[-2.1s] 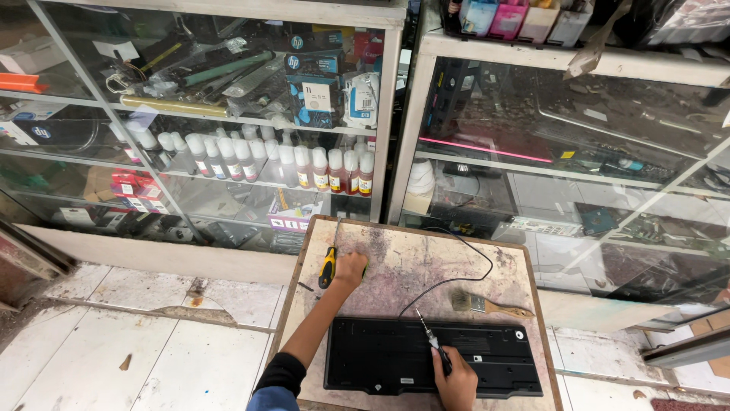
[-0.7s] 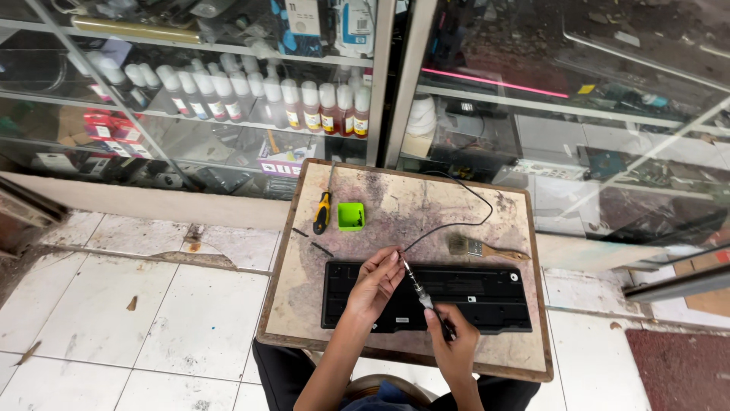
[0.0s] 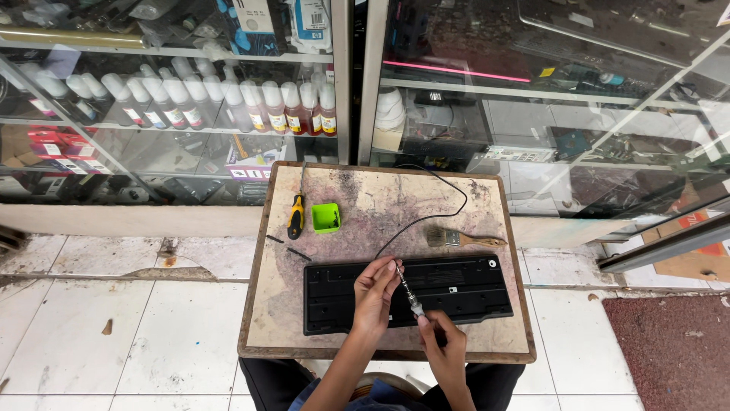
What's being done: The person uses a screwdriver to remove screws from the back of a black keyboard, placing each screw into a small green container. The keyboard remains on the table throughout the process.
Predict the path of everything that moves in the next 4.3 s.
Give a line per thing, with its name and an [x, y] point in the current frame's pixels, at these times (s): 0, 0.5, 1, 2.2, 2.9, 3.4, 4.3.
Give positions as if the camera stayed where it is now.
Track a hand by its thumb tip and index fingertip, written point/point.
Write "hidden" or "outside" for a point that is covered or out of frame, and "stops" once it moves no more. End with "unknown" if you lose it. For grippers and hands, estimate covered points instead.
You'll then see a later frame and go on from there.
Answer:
black and silver screwdriver: [417, 309] [405, 318] [391, 340] [378, 299] [374, 296] hidden hidden
left hand: [394, 266]/[393, 259] [377, 280]/[377, 273] [367, 307]/[367, 298] [292, 319]/[294, 316] stops
right hand: [421, 319]/[417, 327] [405, 331]/[411, 322] [399, 340]/[385, 357] [394, 300]/[387, 301] [389, 295]/[387, 299] [373, 289]/[370, 285] [374, 304]/[366, 295]

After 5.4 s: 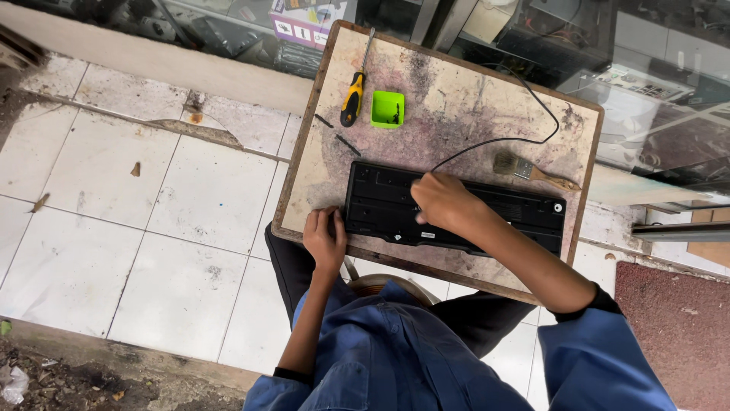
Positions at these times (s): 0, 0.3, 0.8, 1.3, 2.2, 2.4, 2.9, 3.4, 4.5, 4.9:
black and silver screwdriver: hidden hidden [450, 232] [490, 265] [467, 261] [466, 259] [469, 260] [469, 260] [397, 264] [400, 251]
left hand: [334, 212]/[337, 210] [325, 197]/[332, 194] [379, 111]/[380, 109] [382, 109]/[387, 116] [444, 198]/[451, 182] [446, 215]/[452, 206] [443, 217]/[445, 207] [442, 217]/[444, 207] [362, 238]/[369, 227] [344, 245]/[350, 241]
right hand: [422, 220]/[427, 202] [426, 203]/[429, 209] [456, 247]/[463, 236] [489, 275]/[495, 276] [465, 273]/[473, 267] [464, 270]/[473, 265] [466, 272]/[476, 266] [466, 271]/[475, 266] [401, 274]/[404, 266] [401, 262]/[402, 247]

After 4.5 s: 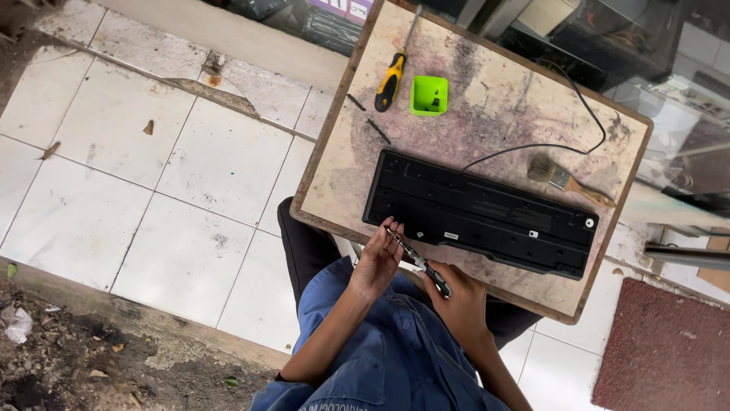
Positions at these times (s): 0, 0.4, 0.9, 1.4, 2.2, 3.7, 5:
black and silver screwdriver: [421, 263] [426, 250] [410, 219] [385, 218] [380, 218] hidden hidden
left hand: [384, 230]/[391, 219] [365, 235]/[371, 231] [363, 224]/[361, 209] [365, 223]/[362, 210] [364, 221]/[361, 209] [356, 226]/[355, 225] [344, 218]/[348, 216]
right hand: [423, 274]/[427, 266] [424, 261]/[428, 246] [429, 227]/[419, 224] [415, 219]/[394, 219] [407, 220]/[391, 221] [372, 218]/[365, 227] [364, 202]/[374, 215]

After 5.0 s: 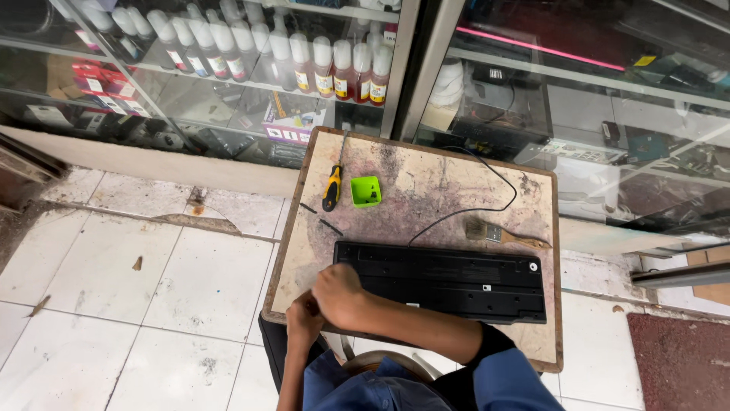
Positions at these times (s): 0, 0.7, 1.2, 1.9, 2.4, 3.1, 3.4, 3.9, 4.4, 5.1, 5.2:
black and silver screwdriver: hidden [424, 281] [421, 285] [422, 284] [423, 285] [424, 285] [427, 320] [423, 324] [428, 328] [433, 351] [436, 349]
left hand: [317, 314]/[320, 311] [325, 274]/[321, 273] [367, 190]/[369, 183] [362, 195]/[368, 192] [367, 195]/[371, 190] [378, 243]/[380, 229] [380, 265]/[384, 262] [391, 285]/[392, 282] [395, 288]/[397, 282] [419, 351]/[421, 341] [417, 358]/[420, 349]
right hand: [327, 296]/[338, 305] [425, 289]/[427, 294] [422, 296]/[427, 299] [421, 293]/[427, 301] [421, 293]/[427, 300] [424, 298]/[426, 300] [430, 335]/[430, 343] [424, 339]/[423, 340] [427, 342]/[427, 339] [436, 367]/[439, 363] [440, 365]/[440, 355]

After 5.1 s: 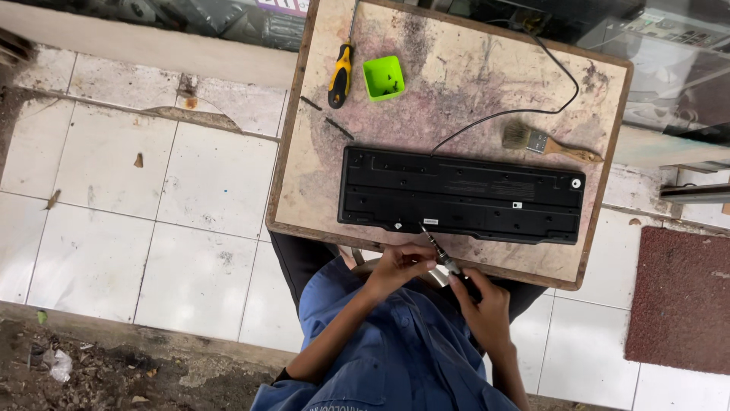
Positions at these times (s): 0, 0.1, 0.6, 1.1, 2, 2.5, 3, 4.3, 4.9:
black and silver screwdriver: [451, 265] [453, 263] [452, 250] [446, 247] [443, 246] [443, 245] [448, 230] [442, 231] hidden
left hand: [434, 264]/[437, 254] [431, 270]/[435, 261] [395, 245]/[399, 223] [396, 244]/[401, 222] [399, 242]/[403, 226] [411, 229]/[415, 224] [414, 224]/[418, 219] [415, 230]/[413, 225] [409, 228]/[407, 231]
right hand: [452, 281]/[455, 276] [456, 279]/[457, 269] [464, 264]/[455, 244] [457, 260]/[449, 246] [454, 259]/[448, 248] [455, 262]/[448, 246] [441, 231]/[442, 221] [439, 234]/[440, 230] [423, 207]/[421, 216]

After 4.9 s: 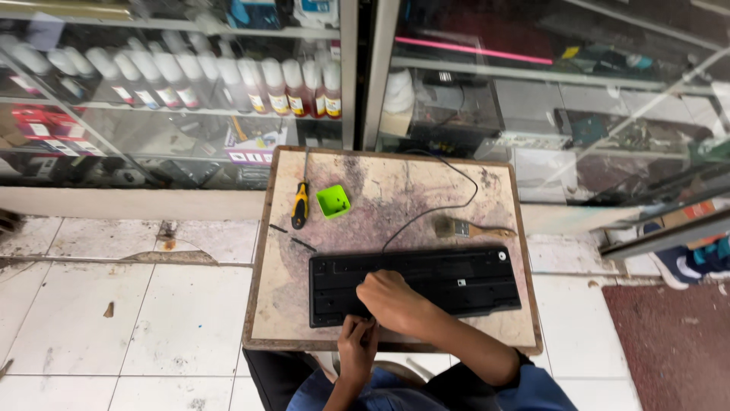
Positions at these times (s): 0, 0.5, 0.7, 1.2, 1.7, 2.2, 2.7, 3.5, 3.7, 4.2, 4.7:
black and silver screwdriver: hidden hidden hidden hidden hidden [411, 312] [423, 287] [418, 262] [402, 246] [399, 245] [400, 277]
small green container: [333, 202] [333, 202] [333, 202] [333, 202] [333, 202] [335, 199] [382, 257] [356, 223] stops
left hand: [376, 323]/[375, 326] [376, 323]/[374, 330] [376, 324]/[375, 329] [377, 323]/[377, 327] [376, 325]/[375, 320] [338, 217]/[325, 187] [381, 274]/[377, 240] [358, 238]/[349, 208] [369, 236]/[349, 200] [353, 222]/[359, 212] [368, 248]/[368, 243]
right hand: [381, 300]/[380, 308] [385, 305]/[384, 309] [382, 329]/[379, 305] [388, 307]/[388, 323] [397, 312]/[395, 327] [409, 320]/[417, 311] [431, 300]/[433, 287] [425, 274]/[427, 266] [408, 255]/[407, 249] [404, 252]/[404, 246] [405, 286]/[406, 279]

